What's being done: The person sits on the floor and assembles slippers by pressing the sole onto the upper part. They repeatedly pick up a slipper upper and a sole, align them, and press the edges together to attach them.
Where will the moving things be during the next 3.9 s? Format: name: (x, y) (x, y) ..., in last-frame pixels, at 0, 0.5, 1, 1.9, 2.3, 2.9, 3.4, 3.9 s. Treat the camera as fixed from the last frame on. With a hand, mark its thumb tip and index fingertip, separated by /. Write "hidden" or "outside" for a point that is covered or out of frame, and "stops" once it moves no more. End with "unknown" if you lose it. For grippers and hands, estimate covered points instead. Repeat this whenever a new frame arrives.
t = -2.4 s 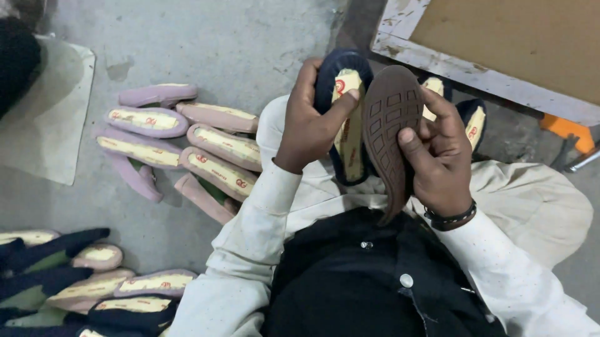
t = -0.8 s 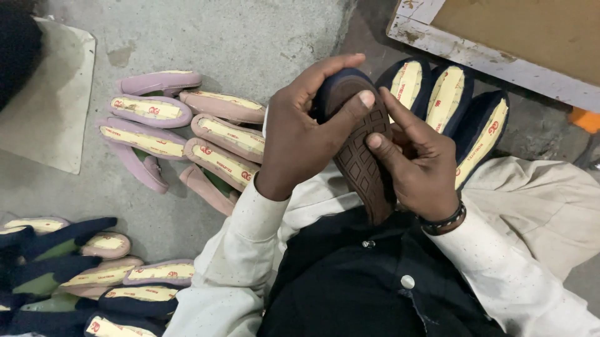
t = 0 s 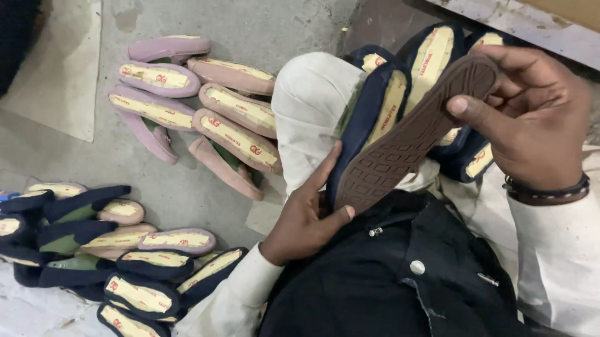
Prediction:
navy slipper upper: (367, 124) (356, 121) (352, 121) (382, 116) (380, 115) (378, 116) (395, 157) (391, 162)
brown rubber sole: (411, 139) (377, 138) (369, 135) (368, 172) (366, 169) (370, 165) (369, 159) (371, 163)
left hand: (354, 206)/(338, 144) (344, 204)/(330, 149) (339, 202)/(327, 148) (396, 146)/(395, 79) (386, 129)/(392, 82) (384, 121)/(395, 90) (382, 93)/(397, 64) (402, 117)/(384, 79)
right hand: (452, 102)/(476, 52) (406, 94)/(425, 60) (391, 90)/(407, 59) (392, 147)/(411, 136) (395, 134)/(405, 137) (396, 128)/(418, 117) (418, 84)/(404, 72) (408, 107)/(398, 82)

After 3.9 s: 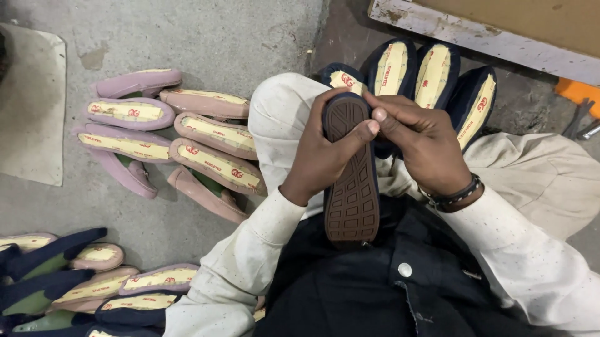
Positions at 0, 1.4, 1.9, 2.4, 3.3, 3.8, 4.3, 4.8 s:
navy slipper upper: (369, 167) (362, 142) (372, 149) (359, 152) (351, 147) (334, 153) (350, 159) (338, 152)
brown rubber sole: (351, 170) (344, 153) (352, 160) (340, 163) (333, 158) (328, 177) (333, 166) (324, 160)
left hand: (373, 124)/(352, 91) (374, 164)/(355, 141) (388, 177)/(359, 140) (370, 178)/(340, 144) (362, 180)/(331, 144) (286, 172)/(280, 128) (336, 171)/(316, 109) (341, 165)/(306, 114)
right hand: (377, 114)/(365, 93) (378, 190)/(388, 145) (383, 205)/(397, 159) (373, 211)/(382, 175) (318, 86)/(322, 88) (394, 200)/(383, 157) (368, 204)/(372, 183) (343, 181)/(359, 168)

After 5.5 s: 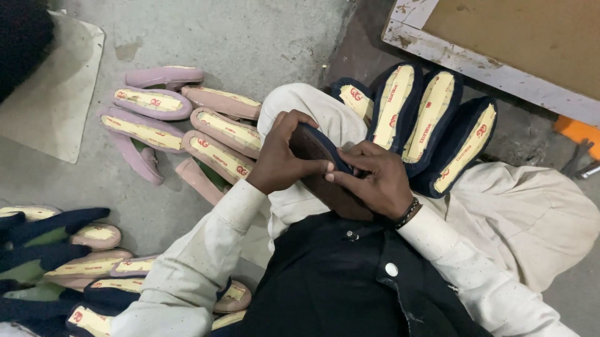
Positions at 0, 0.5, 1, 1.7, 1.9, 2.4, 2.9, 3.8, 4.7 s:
navy slipper upper: (341, 163) (334, 157) (345, 167) (372, 166) (380, 165) (372, 162) (395, 145) (260, 91) outside
brown rubber sole: (332, 183) (325, 183) (335, 186) (384, 204) (404, 162) (397, 154) (390, 179) (256, 66) outside
left hand: (333, 166)/(316, 126) (324, 156)/(320, 132) (324, 137)/(339, 138) (384, 113)/(377, 141) (394, 51)/(383, 96) (413, 110)/(387, 79) (401, 138)/(403, 125) (203, 39)/(213, 61) (379, 86)/(386, 82)
right hand: (330, 174)/(335, 148) (323, 164)/(329, 149) (326, 158)/(335, 146) (409, 97)/(399, 138) (421, 169)/(417, 120) (385, 235)/(379, 182) (421, 128)/(406, 113) (436, 141)/(422, 132) (490, 75)/(489, 75)

